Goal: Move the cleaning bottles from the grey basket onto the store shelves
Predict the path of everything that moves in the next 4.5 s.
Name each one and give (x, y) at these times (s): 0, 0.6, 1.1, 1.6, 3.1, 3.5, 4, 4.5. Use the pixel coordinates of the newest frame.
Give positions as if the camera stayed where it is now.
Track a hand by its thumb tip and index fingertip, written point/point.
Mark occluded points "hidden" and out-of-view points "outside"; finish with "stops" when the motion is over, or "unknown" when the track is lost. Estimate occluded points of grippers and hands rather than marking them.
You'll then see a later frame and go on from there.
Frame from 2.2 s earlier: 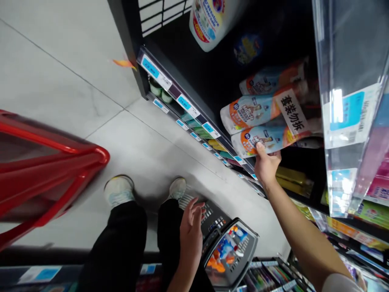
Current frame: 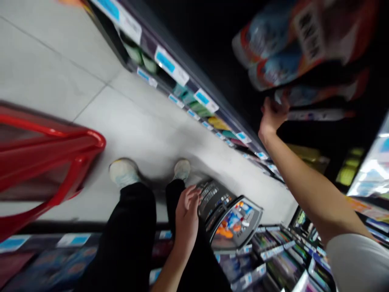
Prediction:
blue spray bottle with orange trigger: hidden hidden hidden hidden (235, 184) (279, 144) (299, 119) (313, 100)
left hand: (200, 190)/(196, 186) (189, 197)/(185, 194) (197, 201)/(194, 199) (203, 205)/(199, 203) (198, 168)/(203, 170) (225, 168)/(215, 156) (219, 176)/(211, 168) (216, 177)/(209, 171)
right hand: (269, 99)/(278, 98) (231, 216)/(230, 220) unknown

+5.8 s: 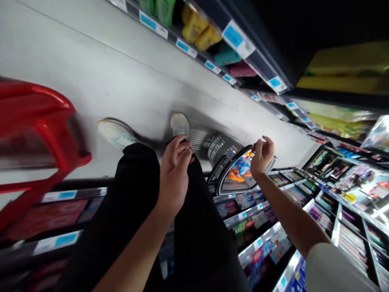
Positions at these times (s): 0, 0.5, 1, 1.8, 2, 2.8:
blue spray bottle with orange trigger: hidden (235, 174) (233, 174) (259, 191) (254, 192) (241, 137)
left hand: (192, 147)/(187, 137) (195, 160)/(189, 152) (206, 161)/(199, 154) (211, 166)/(207, 163) (215, 163)/(212, 160) (187, 152)/(179, 135)
right hand: (260, 140)/(262, 138) (235, 174)/(233, 176) (232, 170)/(230, 171) (280, 216)/(283, 217) (289, 214)/(290, 208) (226, 150)/(233, 151)

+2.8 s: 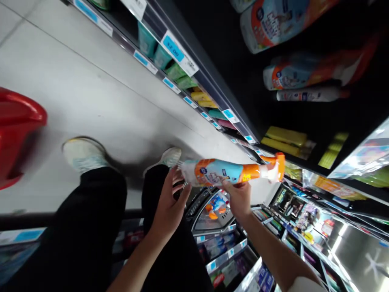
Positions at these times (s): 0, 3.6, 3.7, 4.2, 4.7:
blue spray bottle with orange trigger: hidden (209, 209) (209, 210) (215, 217) (230, 236)
left hand: (189, 182)/(179, 167) (202, 197)/(191, 192) (203, 197)/(192, 192) (209, 202)/(199, 198) (204, 207)/(195, 205)
right hand: (220, 181)/(223, 183) (213, 209)/(210, 211) (212, 209)/(210, 211) (220, 227)/(219, 228) (251, 249)/(247, 252)

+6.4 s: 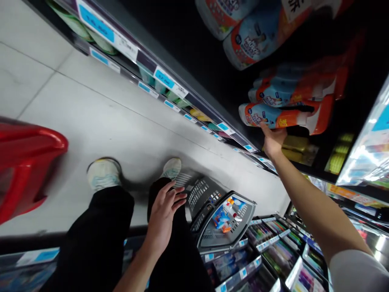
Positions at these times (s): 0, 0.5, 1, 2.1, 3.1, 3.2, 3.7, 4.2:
blue spray bottle with orange trigger: (281, 116) (284, 105) (286, 104) hidden hidden hidden (289, 142) (289, 142)
white bottle with orange cap: (222, 198) (222, 198) (222, 198) (222, 198) (228, 213) (235, 221) (270, 255) (248, 208)
left hand: (176, 188)/(175, 183) (183, 187)/(180, 182) (182, 189)/(179, 185) (203, 220)/(194, 214) (218, 216)/(209, 211) (219, 218)/(211, 212) (246, 264)/(241, 245) (245, 204)/(231, 197)
right hand: (261, 121)/(269, 117) (266, 115)/(282, 110) (266, 112)/(283, 109) (212, 219)/(211, 220) (228, 215)/(224, 213) (235, 228)/(230, 224) (283, 249)/(264, 243) (242, 224)/(234, 209)

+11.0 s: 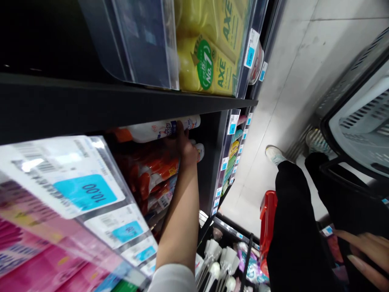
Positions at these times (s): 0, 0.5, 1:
white bottle with orange cap: (161, 129) (177, 126) (197, 123)

